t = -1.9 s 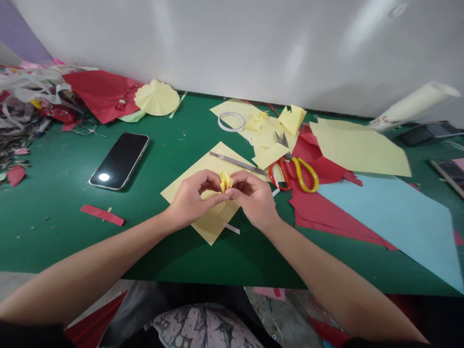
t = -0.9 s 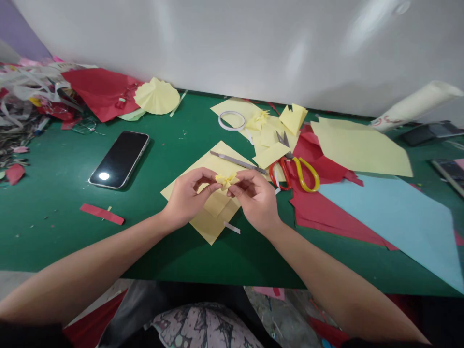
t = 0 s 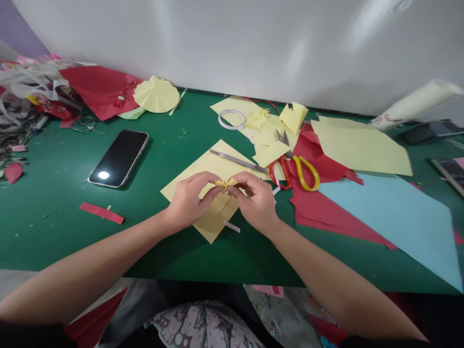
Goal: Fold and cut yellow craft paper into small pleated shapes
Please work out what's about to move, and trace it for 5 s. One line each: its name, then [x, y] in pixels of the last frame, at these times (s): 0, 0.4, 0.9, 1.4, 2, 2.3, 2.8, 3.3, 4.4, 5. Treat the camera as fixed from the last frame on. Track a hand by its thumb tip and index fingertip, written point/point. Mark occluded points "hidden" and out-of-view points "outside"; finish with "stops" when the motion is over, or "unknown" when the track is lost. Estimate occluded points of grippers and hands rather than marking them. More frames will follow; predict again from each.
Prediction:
small folded yellow paper: [225, 184] [225, 181] [220, 180] [224, 179] [224, 182] [225, 180] [226, 181] [226, 181] [211, 177] [210, 179]
left hand: [219, 186]/[222, 184] [222, 184]/[219, 184] [230, 191]/[218, 182] [229, 191]/[220, 184] [225, 187]/[221, 184] [226, 188]/[221, 184] [226, 187]/[219, 183] [226, 187]/[224, 184] [212, 169]/[213, 180] [218, 180]/[210, 191]
right hand: [228, 187]/[227, 187] [225, 184]/[231, 184] [229, 182]/[230, 184] [226, 184]/[227, 184] [227, 185]/[229, 180] [228, 183]/[228, 176] [223, 190]/[226, 186] [227, 184]/[230, 183] [232, 176]/[238, 178] [293, 166]/[301, 159]

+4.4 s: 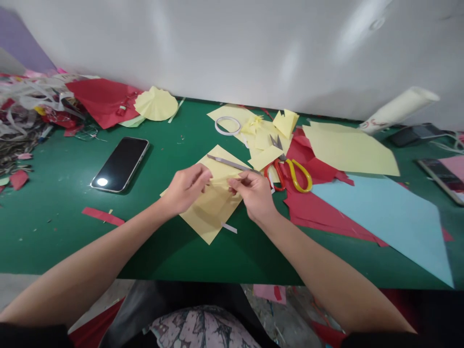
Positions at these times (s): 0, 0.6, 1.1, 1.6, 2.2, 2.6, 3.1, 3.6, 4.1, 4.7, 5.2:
small folded yellow paper: [208, 180] [207, 182] [208, 179] [204, 175] [201, 131] [216, 115] [227, 128] [233, 128] stops
red and yellow scissors: [283, 163] [282, 164] [283, 163] [300, 141] [243, 168] [248, 165] stops
left hand: [208, 172]/[209, 183] [215, 183]/[207, 193] [213, 182]/[208, 193] [211, 177]/[202, 188] [204, 135]/[199, 146] [218, 121]/[215, 129] [228, 130]/[214, 139] [234, 131]/[220, 141] [234, 131]/[222, 142] stops
right hand: [227, 178]/[234, 181] [286, 169]/[294, 162] [290, 169]/[292, 172] [286, 146]/[286, 153] [249, 165]/[239, 188] [263, 167]/[235, 185] [257, 172]/[233, 188] [255, 173]/[231, 184] [261, 174]/[231, 181] [257, 174]/[233, 184] [263, 175]/[233, 185]

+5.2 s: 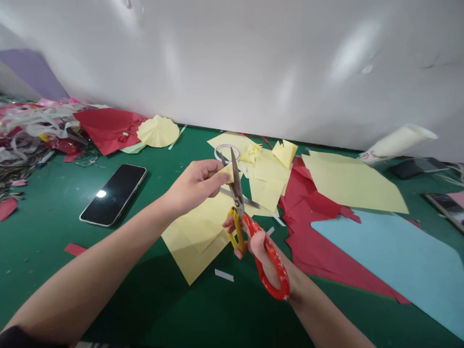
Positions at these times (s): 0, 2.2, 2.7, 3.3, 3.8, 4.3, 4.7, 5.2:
red and yellow scissors: [243, 214] [242, 215] [242, 214] [242, 214] [243, 214] [252, 211] [269, 191] [275, 192]
left hand: [229, 175]/[217, 185] [231, 176]/[216, 187] [232, 176]/[217, 188] [231, 171]/[215, 188] [234, 176]/[216, 192] [233, 175]/[216, 190] [227, 180]/[232, 187] [229, 184]/[221, 189]
right hand: [258, 228]/[227, 229] [247, 226]/[234, 239] [235, 223]/[240, 236] [235, 227]/[237, 240] [247, 229]/[237, 244] [246, 214]/[247, 234] [260, 197]/[272, 203] [272, 198]/[283, 201]

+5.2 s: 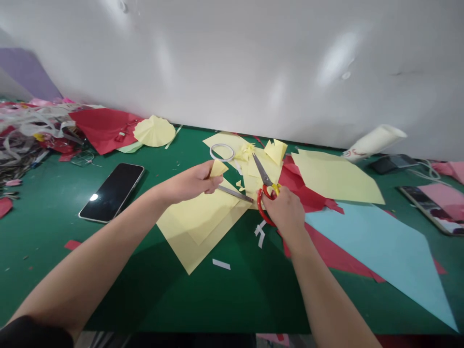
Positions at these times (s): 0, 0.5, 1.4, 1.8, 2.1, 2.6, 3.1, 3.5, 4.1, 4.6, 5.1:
small folded yellow paper: [218, 169] [212, 171] [190, 185] [190, 183] [190, 182] [187, 181] [183, 180] [180, 180] stops
silver craft knife: [233, 193] [233, 193] [233, 193] [233, 193] [233, 193] [227, 191] [256, 174] [245, 187] stops
left hand: [224, 178]/[217, 182] [212, 174]/[211, 183] [178, 174]/[179, 177] [179, 193]/[198, 187] [168, 199]/[196, 190] [191, 200]/[200, 187] [191, 199]/[199, 186] [187, 201]/[193, 187] [205, 257]/[215, 210] [206, 240]/[203, 194] [204, 232]/[205, 194]
right hand: [264, 193]/[274, 195] [265, 192]/[274, 196] [262, 190]/[275, 187] [269, 187]/[273, 187] [255, 193]/[252, 187] [244, 205]/[232, 197] [261, 195]/[254, 186] [241, 202]/[242, 194] [230, 208]/[239, 200] [225, 213]/[230, 200] [225, 216]/[229, 202]

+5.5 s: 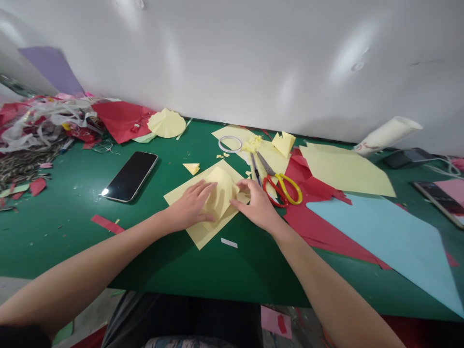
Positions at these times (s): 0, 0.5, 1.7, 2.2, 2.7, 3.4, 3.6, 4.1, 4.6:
smaller yellow paper square: [220, 191] [222, 191] [223, 209] [223, 222] [217, 232] [209, 233] [223, 223] [231, 218] [226, 221]
left hand: [214, 216]/[219, 184] [219, 233]/[225, 191] [215, 218]/[222, 216] [209, 209]/[215, 215] [207, 207]/[214, 216] [202, 190]/[206, 191] [204, 192]/[206, 185] [211, 219]/[219, 207] [210, 217]/[214, 209]
right hand: [232, 200]/[236, 186] [243, 195]/[229, 191] [231, 213]/[228, 217] [222, 221]/[226, 223] [221, 214]/[215, 208] [225, 209]/[223, 198] [235, 198]/[231, 196] [233, 203]/[223, 201] [229, 221]/[218, 218]

